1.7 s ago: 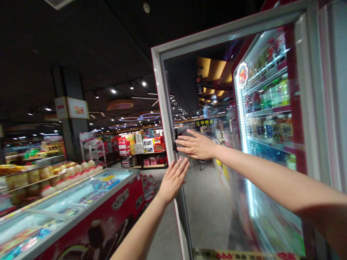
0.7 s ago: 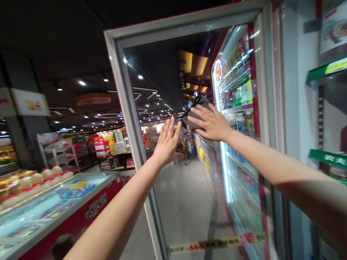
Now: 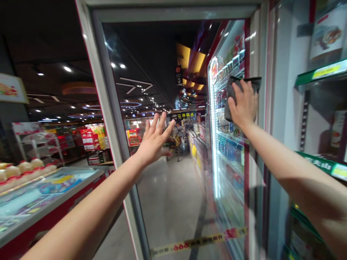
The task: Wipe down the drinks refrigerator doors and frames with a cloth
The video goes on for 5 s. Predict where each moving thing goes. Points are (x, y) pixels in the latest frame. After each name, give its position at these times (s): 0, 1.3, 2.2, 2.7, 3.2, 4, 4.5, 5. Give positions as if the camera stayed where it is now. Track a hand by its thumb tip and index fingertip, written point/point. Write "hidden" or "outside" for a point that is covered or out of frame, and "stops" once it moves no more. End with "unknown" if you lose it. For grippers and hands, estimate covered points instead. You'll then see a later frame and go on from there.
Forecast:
dark grey cloth: (241, 95) (230, 145) (183, 154) (159, 159) (143, 157) (105, 92) (115, 122) (132, 171)
glass refrigerator door: (190, 188) (189, 188) (190, 194) (188, 201) (186, 204) (180, 194) (186, 199) (186, 205)
left hand: (168, 153)/(174, 121) (169, 152)/(175, 121) (143, 181)/(150, 155) (134, 202)/(145, 170) (129, 202)/(140, 179) (129, 201)/(138, 182) (128, 205)/(133, 184) (120, 221)/(126, 199)
right hand: (230, 100)/(233, 85) (224, 157)/(217, 146) (186, 169)/(173, 161) (163, 174)/(150, 166) (144, 170)/(132, 166) (104, 110)/(96, 101) (112, 143)/(104, 136) (140, 181)/(124, 182)

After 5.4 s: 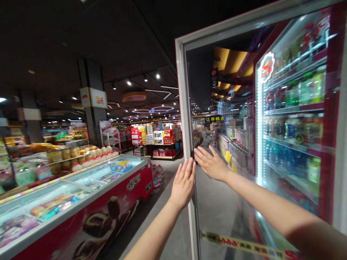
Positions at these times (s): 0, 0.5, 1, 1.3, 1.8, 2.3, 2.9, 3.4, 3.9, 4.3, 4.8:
dark grey cloth: (200, 155) (201, 162) (236, 160) (249, 143) (290, 150) (321, 153) (338, 164) outside outside (336, 161) (293, 173)
glass refrigerator door: (249, 194) (248, 194) (245, 194) (244, 193) (245, 193) (249, 186) (250, 182) (251, 180) (255, 177) (254, 177) (249, 180)
left hand: (192, 183)/(196, 163) (192, 181)/(194, 159) (199, 175)/(205, 155) (211, 171)/(216, 149) (228, 180)/(238, 151) (228, 183)/(238, 152) (230, 180)/(240, 153) (231, 182)/(246, 153) (233, 182)/(247, 153) (234, 182)/(247, 153) (233, 183)/(242, 153)
right hand: (201, 165)/(194, 158) (204, 171)/(196, 165) (225, 167)/(221, 155) (237, 155)/(236, 142) (269, 156)/(275, 141) (298, 155)/(305, 140) (327, 173)/(325, 155) outside/(338, 118) outside/(346, 170) (318, 170)/(324, 153) (287, 183)/(283, 168)

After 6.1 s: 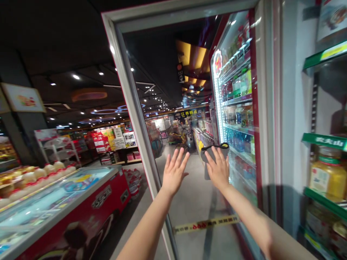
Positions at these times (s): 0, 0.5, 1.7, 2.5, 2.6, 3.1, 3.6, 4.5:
dark grey cloth: (215, 156) (187, 158) (166, 179) (152, 156) (158, 173) (170, 169) (174, 174) (198, 207)
glass refrigerator door: (201, 179) (200, 177) (202, 177) (202, 180) (202, 180) (203, 176) (206, 183) (217, 220)
left hand: (186, 174)/(188, 154) (159, 202)/(167, 186) (156, 203)/(157, 186) (156, 209)/(151, 193) (156, 214)/(150, 197) (163, 213)/(159, 196) (161, 211)/(160, 199) (191, 229)/(188, 221)
right hand: (208, 165)/(205, 153) (182, 167)/(177, 155) (170, 188)/(159, 187) (150, 173)/(143, 170) (157, 191)/(149, 189) (169, 183)/(161, 174) (174, 191)/(166, 183) (195, 215)/(188, 210)

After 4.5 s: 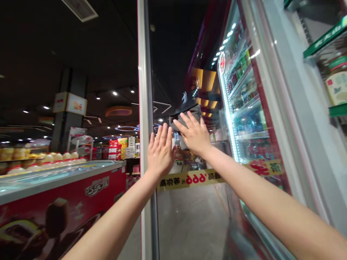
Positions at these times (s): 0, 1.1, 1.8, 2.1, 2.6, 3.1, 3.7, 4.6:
dark grey cloth: (185, 118) (241, 81) (284, 131) (235, 142) (202, 149) (155, 93) (155, 179) (169, 203)
glass refrigerator door: (206, 134) (210, 125) (212, 133) (208, 133) (215, 129) (210, 136) (217, 139) (223, 131)
left hand: (176, 145)/(173, 127) (197, 128)/(195, 106) (199, 127)/(198, 105) (196, 130)/(196, 109) (166, 134)/(172, 114) (130, 130)/(123, 99) (145, 149)/(149, 126) (159, 151)/(166, 131)
right hand: (183, 131)/(174, 119) (228, 85)/(230, 71) (271, 133)/(270, 118) (232, 154)/(224, 139) (196, 168)/(189, 149) (149, 96)/(143, 79) (141, 205)/(127, 191) (170, 232)/(154, 214)

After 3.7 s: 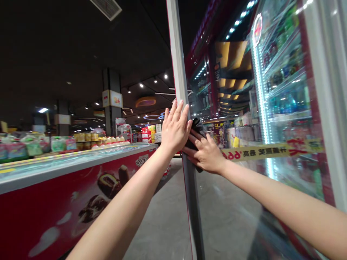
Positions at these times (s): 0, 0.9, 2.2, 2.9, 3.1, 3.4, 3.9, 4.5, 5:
dark grey cloth: (195, 143) (204, 160) (265, 102) (328, 130) (317, 163) (272, 133) (246, 134) (209, 153) (200, 164)
glass refrigerator door: (244, 112) (250, 106) (251, 104) (242, 110) (243, 112) (240, 114) (236, 112) (237, 113) (239, 115)
left hand: (191, 122)/(191, 106) (198, 124)/(202, 109) (217, 127)/(229, 107) (217, 129)/(224, 110) (216, 129)/(225, 111) (213, 129)/(221, 112) (207, 130)/(212, 116) (199, 135)/(207, 124) (200, 135)/(204, 125)
right hand: (188, 157)/(179, 148) (206, 176)/(196, 164) (255, 107)/(255, 92) (310, 134)/(315, 119) (299, 169)/(302, 154) (260, 141)/(264, 125) (236, 143)/(238, 128) (208, 166)/(203, 155) (199, 170)/(193, 159)

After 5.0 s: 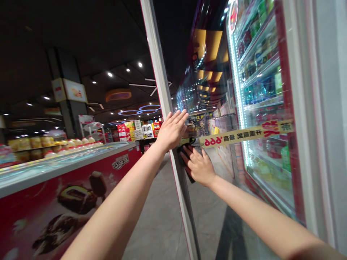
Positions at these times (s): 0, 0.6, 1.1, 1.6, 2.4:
dark grey cloth: (188, 159) (184, 177) (188, 153) (214, 141) (290, 125)
glass refrigerator door: (227, 100) (227, 107) (227, 100) (228, 100) (235, 95)
left hand: (186, 126)/(189, 114) (190, 127)/(190, 115) (189, 125)/(190, 113) (197, 131)/(200, 116) (210, 136)/(221, 121)
right hand: (187, 166)/(179, 155) (188, 192)/(177, 190) (190, 164)/(181, 154) (212, 155)/(206, 143) (277, 129)/(279, 115)

